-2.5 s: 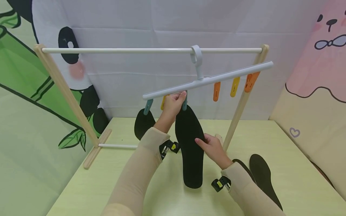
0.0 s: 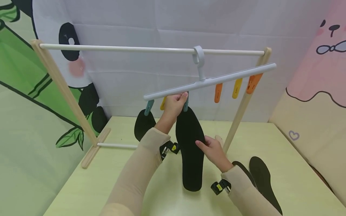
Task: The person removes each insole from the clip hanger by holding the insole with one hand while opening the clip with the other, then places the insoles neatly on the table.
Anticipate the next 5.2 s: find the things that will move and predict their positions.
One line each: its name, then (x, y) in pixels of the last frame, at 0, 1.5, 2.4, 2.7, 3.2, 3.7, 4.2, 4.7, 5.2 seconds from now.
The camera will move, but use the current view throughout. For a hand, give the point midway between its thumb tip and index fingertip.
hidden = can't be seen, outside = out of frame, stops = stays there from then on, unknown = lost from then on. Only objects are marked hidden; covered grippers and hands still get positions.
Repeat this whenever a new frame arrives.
black insole: (191, 148) (193, 147) (193, 148) (194, 149) (195, 150) (197, 151) (199, 151) (202, 152) (208, 154)
right hand: (191, 142) (193, 141) (193, 142) (194, 144) (195, 144) (197, 145) (198, 144) (202, 147) (208, 148)

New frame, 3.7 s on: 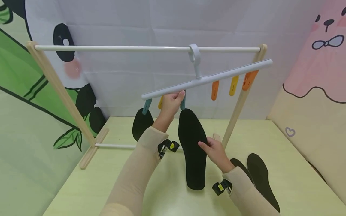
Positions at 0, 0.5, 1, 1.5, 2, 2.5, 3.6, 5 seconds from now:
black insole: (194, 149) (195, 149) (199, 150) (205, 152) (208, 152) (209, 152) (223, 152) (245, 156)
left hand: (176, 98) (177, 98) (180, 96) (180, 95) (180, 95) (178, 92) (177, 96) (180, 95)
right hand: (193, 143) (195, 143) (199, 145) (205, 146) (208, 146) (210, 146) (223, 145) (246, 151)

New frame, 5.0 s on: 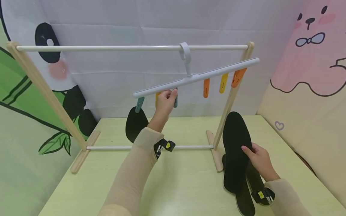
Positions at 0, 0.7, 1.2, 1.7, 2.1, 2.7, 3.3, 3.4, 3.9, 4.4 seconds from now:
black insole: (236, 152) (241, 153) (244, 154) (248, 156) (253, 157) (259, 160) (262, 162) (263, 162) (268, 163) (269, 163)
right hand: (237, 147) (242, 149) (244, 150) (249, 152) (254, 152) (259, 154) (263, 155) (264, 155) (268, 155) (269, 154)

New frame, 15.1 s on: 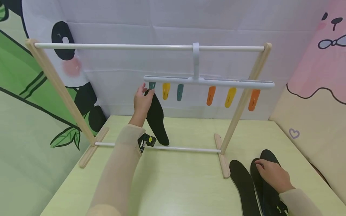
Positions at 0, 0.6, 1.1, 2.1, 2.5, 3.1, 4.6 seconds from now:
black insole: (156, 118) (166, 117) (173, 117) (156, 122) (156, 122) (169, 132) (187, 146)
pale gray hanger with colored clips: (198, 81) (197, 82) (199, 83) (198, 81) (199, 81) (197, 81) (217, 82)
left hand: (144, 87) (172, 90) (180, 87) (145, 88) (146, 87) (146, 93) (160, 104)
right hand: (250, 164) (250, 165) (250, 167) (247, 167) (245, 166) (237, 165) (191, 158)

